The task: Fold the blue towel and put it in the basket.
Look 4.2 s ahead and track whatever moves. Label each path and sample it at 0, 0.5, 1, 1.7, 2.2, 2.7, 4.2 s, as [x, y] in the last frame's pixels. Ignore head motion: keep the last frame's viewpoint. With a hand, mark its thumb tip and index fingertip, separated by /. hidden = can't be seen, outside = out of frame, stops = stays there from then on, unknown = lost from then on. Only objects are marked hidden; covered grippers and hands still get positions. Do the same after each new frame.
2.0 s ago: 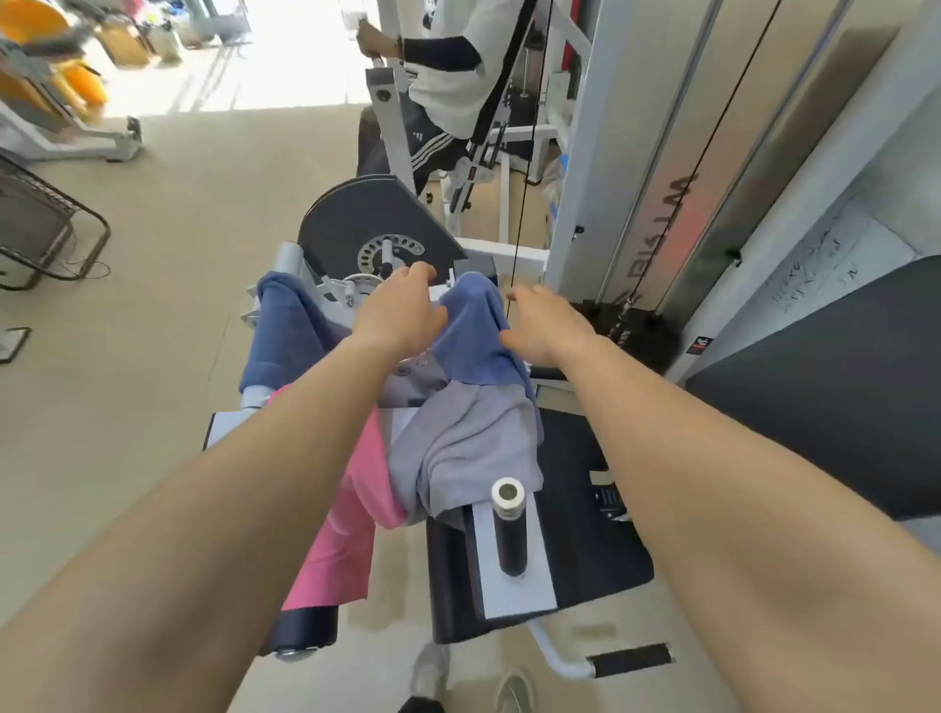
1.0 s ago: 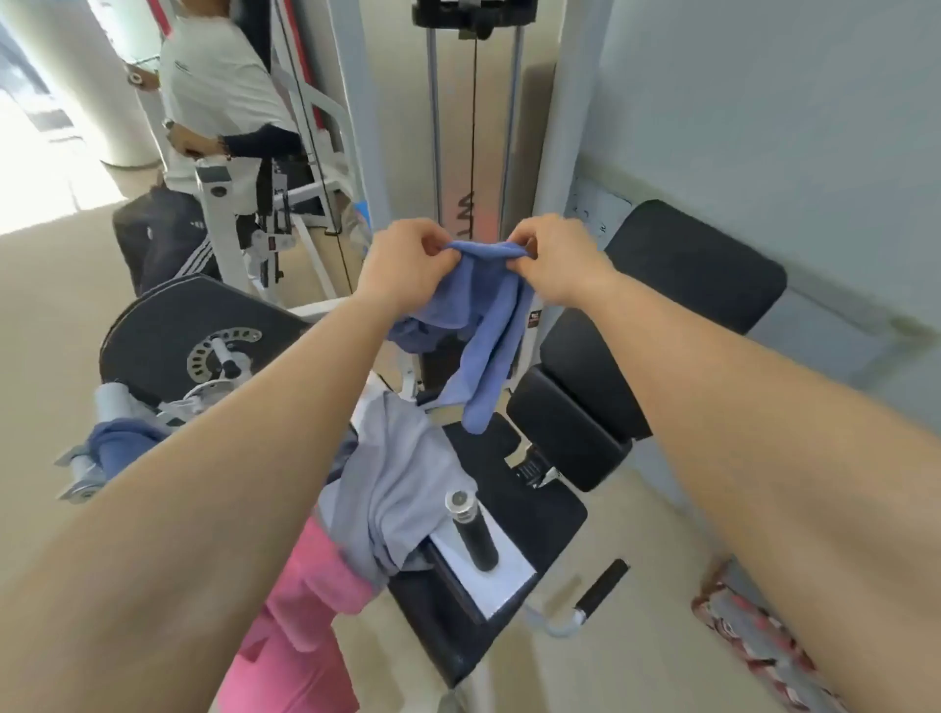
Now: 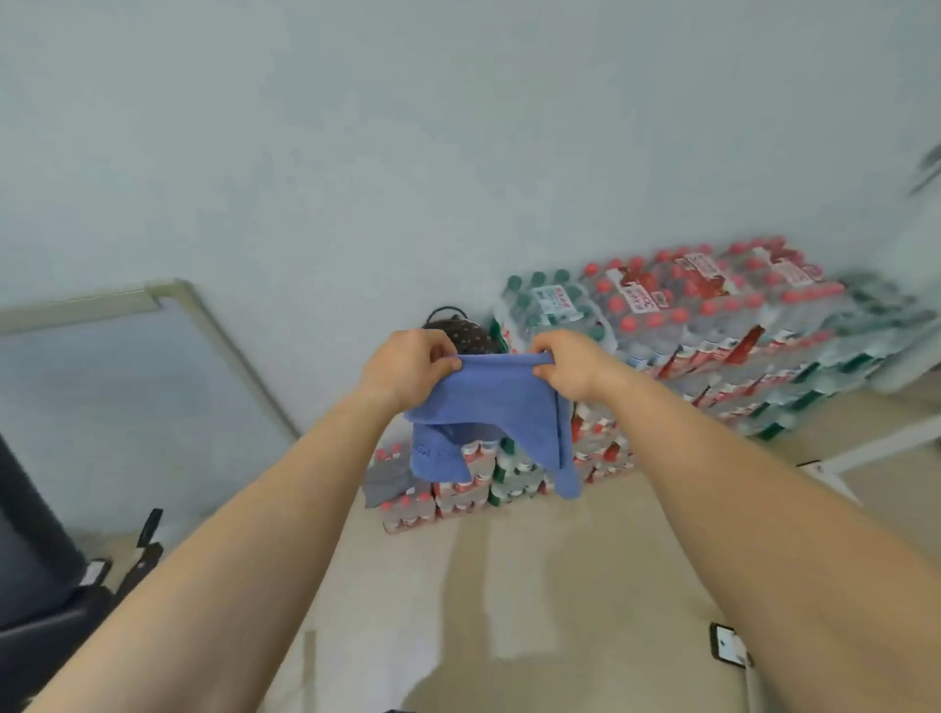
blue towel: [493, 404] [624, 332] [606, 275] [597, 292] [598, 294] [587, 296] [667, 272]
left hand: [455, 359]/[453, 365] [605, 284]/[588, 292] [562, 232]/[553, 227] [590, 312]/[544, 291] [580, 296]/[560, 279] [652, 284]/[646, 272] [701, 190]/[702, 193]
right hand: [536, 367]/[533, 369] [686, 300]/[709, 306] [631, 209]/[628, 204] [645, 244]/[642, 253] [636, 251]/[634, 234] [665, 292]/[673, 284] [741, 278]/[750, 279]

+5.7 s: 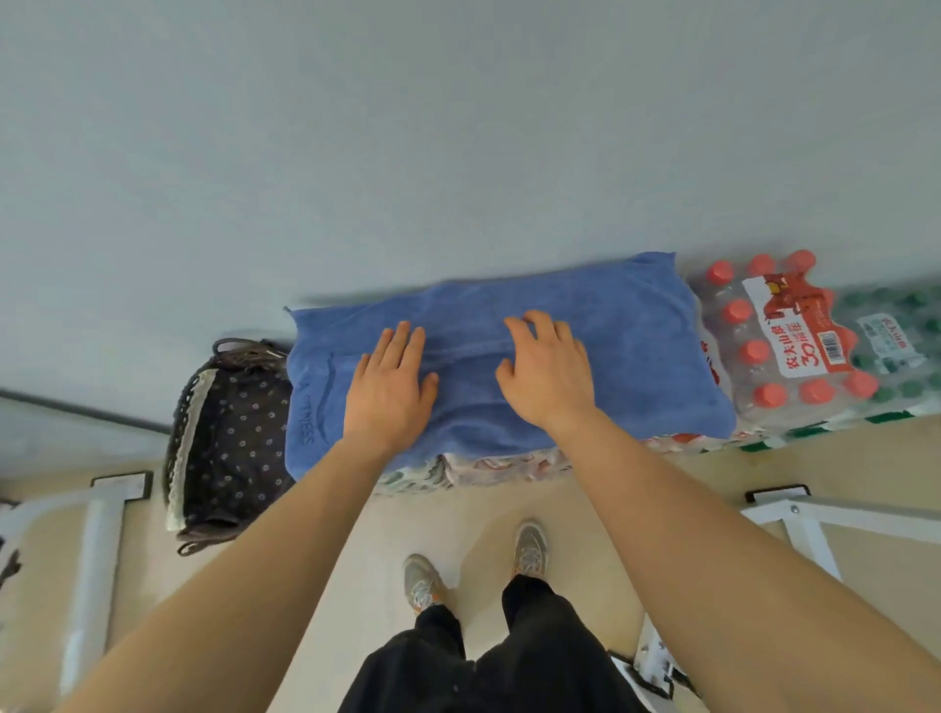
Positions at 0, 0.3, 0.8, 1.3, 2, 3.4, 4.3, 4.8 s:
blue towel: [500, 360] [501, 362] [488, 373] [485, 369] [465, 374] [429, 384] [553, 361] [611, 367]
left hand: [431, 373]/[414, 329] [376, 431]/[336, 381] [345, 454]/[323, 400] [309, 335]/[292, 327] [300, 389]/[311, 409] [250, 312]/[224, 301] [536, 186]/[546, 179] [668, 238]/[667, 241]
right hand: [511, 360]/[514, 322] [449, 435]/[458, 422] [432, 440]/[436, 442] [309, 415]/[319, 356] [298, 448]/[307, 402] [274, 453]/[274, 439] [672, 370]/[675, 390] [734, 404]/[726, 410]

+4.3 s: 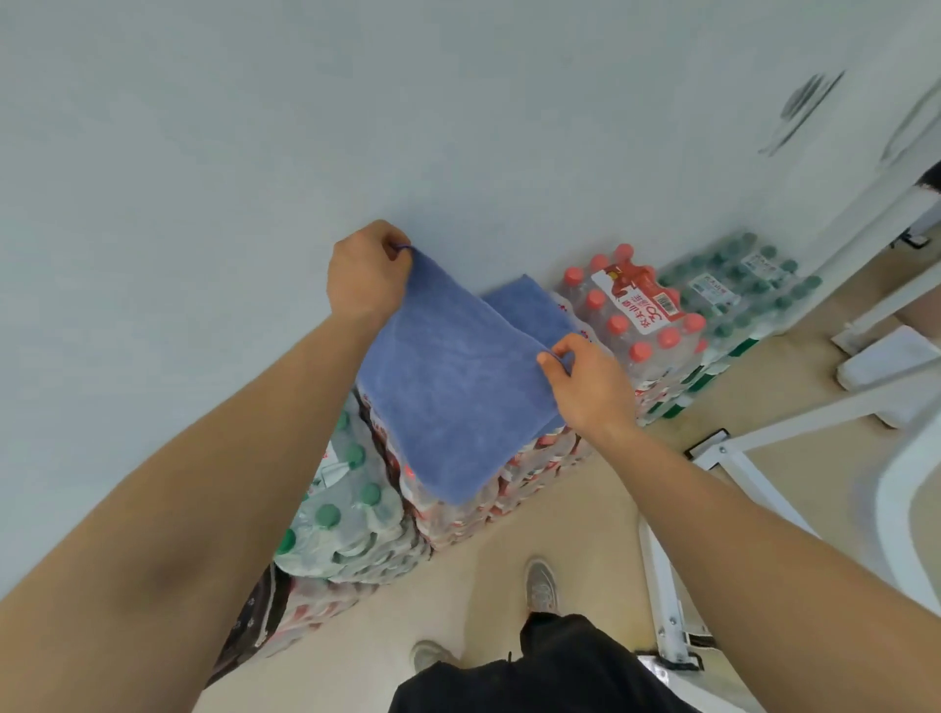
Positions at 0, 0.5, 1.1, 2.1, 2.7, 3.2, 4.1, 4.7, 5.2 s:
blue towel: [459, 375] [513, 371] [512, 370] [512, 362] [512, 362] [519, 366] [517, 363] [502, 342] [479, 301]
left hand: [399, 250]/[405, 244] [515, 262]/[517, 265] [537, 267]/[539, 266] [612, 412]/[601, 393] [620, 395]/[623, 393] [632, 397]/[636, 396] [617, 384]/[617, 384] [495, 425]/[491, 424] [347, 342]/[357, 327]
right hand: [544, 350]/[553, 364] [611, 367]/[608, 373] [619, 377]/[619, 374] [613, 378]/[615, 364] [629, 391]/[622, 374] [637, 403]/[631, 373] [620, 386]/[615, 378] [593, 295]/[588, 291] [569, 211]/[564, 206]

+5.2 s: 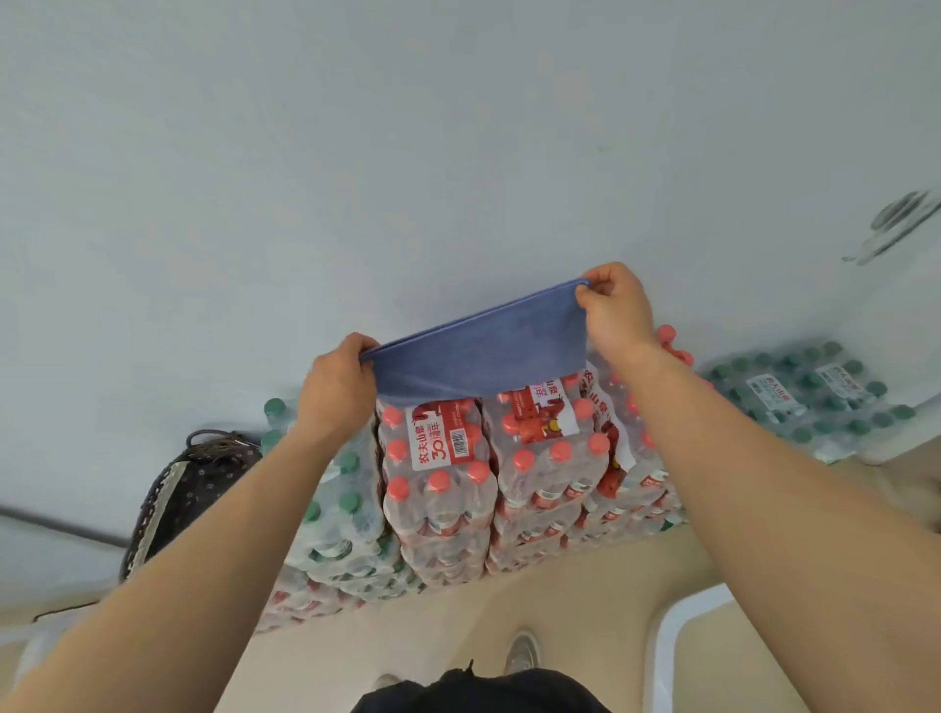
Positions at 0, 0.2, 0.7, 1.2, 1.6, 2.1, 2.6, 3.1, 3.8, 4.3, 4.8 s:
blue towel: [482, 350] [468, 303] [429, 288] [470, 424] [469, 435] [468, 427] [464, 427] [463, 429] [464, 426] [466, 423] [454, 421]
left hand: [357, 359]/[372, 348] [327, 265]/[331, 263] [296, 211]/[299, 219] [367, 412]/[364, 423] [372, 423]/[367, 433] [375, 402]/[371, 409] [440, 421]/[435, 391] [424, 425]/[386, 401] [368, 474]/[359, 467] [379, 446]/[359, 434] [362, 426]/[352, 417]
right hand: [585, 286]/[581, 281] [590, 227]/[588, 218] [566, 209]/[562, 201] [587, 385]/[588, 396] [567, 382]/[564, 391] [540, 364]/[540, 362] [474, 404]/[476, 376] [495, 399]/[500, 363] [389, 460]/[394, 423] [397, 459]/[404, 420] [378, 459]/[383, 413]

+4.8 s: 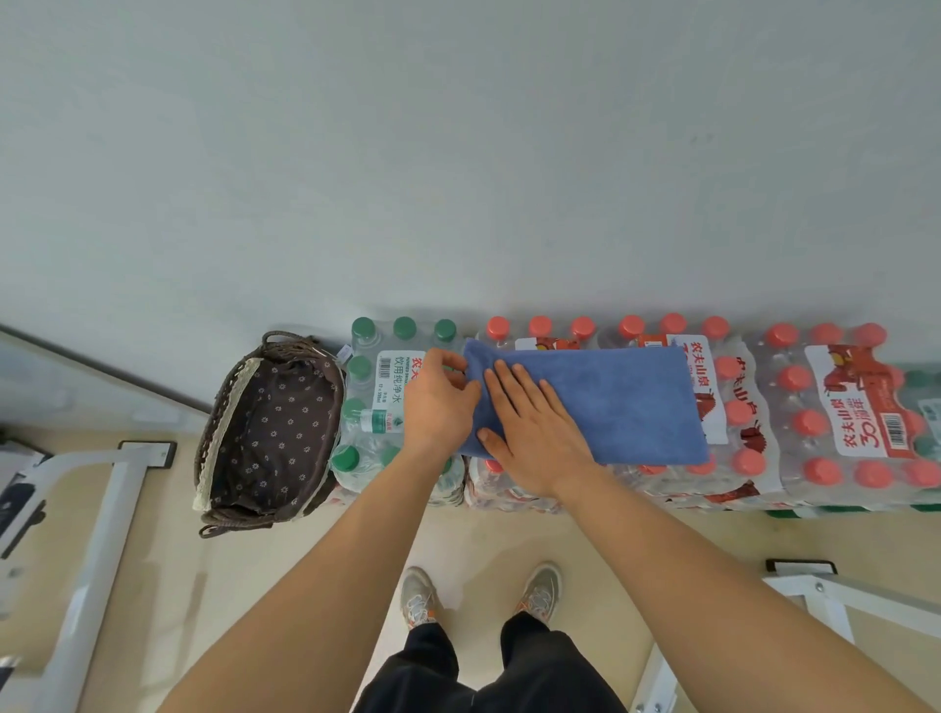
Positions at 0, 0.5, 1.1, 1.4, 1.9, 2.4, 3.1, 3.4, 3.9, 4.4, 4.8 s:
blue towel: [585, 403] [514, 396] [492, 396] [539, 397] [538, 397] [529, 397] [525, 404] [515, 410] [520, 401] [518, 404] [516, 415]
left hand: [471, 382]/[461, 370] [403, 368]/[410, 360] [451, 335]/[462, 328] [543, 358]/[551, 353] [572, 383]/[583, 378] [519, 389]/[505, 345] [500, 399]/[502, 341] [488, 401]/[491, 353] [485, 402]/[474, 351] [482, 400]/[473, 368] [487, 414]/[476, 387]
right hand: [484, 426]/[495, 370] [501, 418]/[511, 364] [516, 398]/[528, 350] [561, 435]/[577, 372] [601, 384]/[594, 360] [538, 404]/[552, 358] [540, 379]/[501, 302] [543, 404]/[539, 375] [553, 403]/[553, 366] [571, 392]/[558, 367] [541, 416]/[527, 359]

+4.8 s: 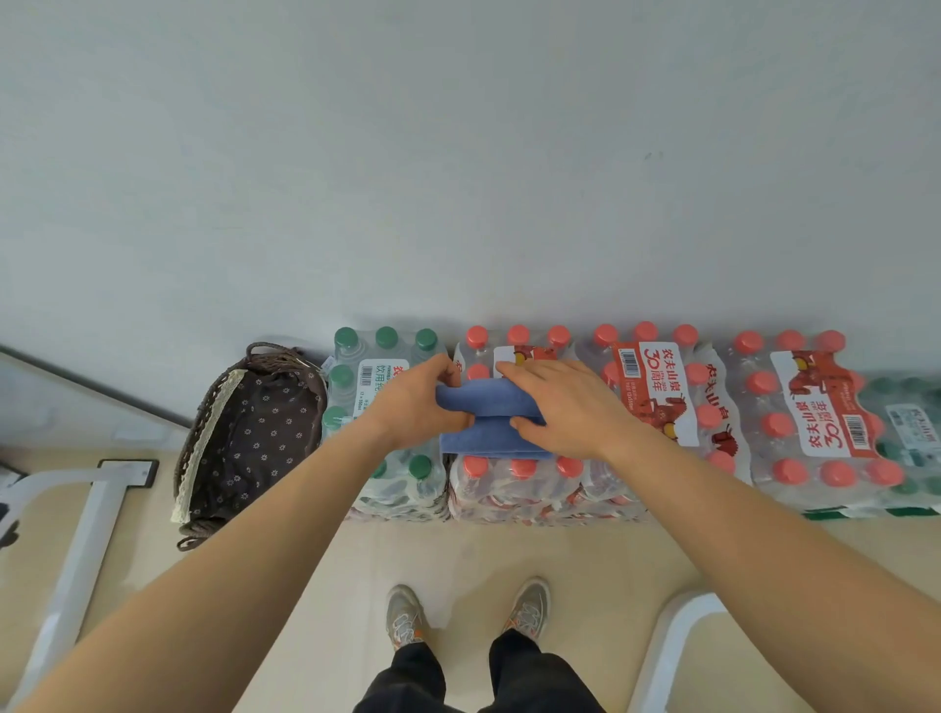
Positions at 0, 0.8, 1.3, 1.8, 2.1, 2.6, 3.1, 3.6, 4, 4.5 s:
blue towel: [493, 418] [510, 430] [505, 425] [502, 435] [463, 435] [184, 438] [235, 476] [258, 488] stops
left hand: [464, 417]/[453, 391] [491, 404]/[490, 378] [501, 412]/[489, 378] [493, 444]/[484, 396] [449, 453]/[433, 428] [201, 441]/[187, 418] [235, 474]/[229, 454] [239, 485]/[253, 467] [250, 489]/[250, 470] [223, 488]/[238, 477]
right hand: [517, 418]/[504, 364] [499, 483]/[504, 408] [518, 410]/[523, 374] [511, 441]/[522, 408] [487, 444]/[488, 410] [236, 433]/[241, 398] [261, 478]/[273, 461] [279, 484]/[292, 478] [287, 481]/[283, 455] [294, 498]/[283, 473]

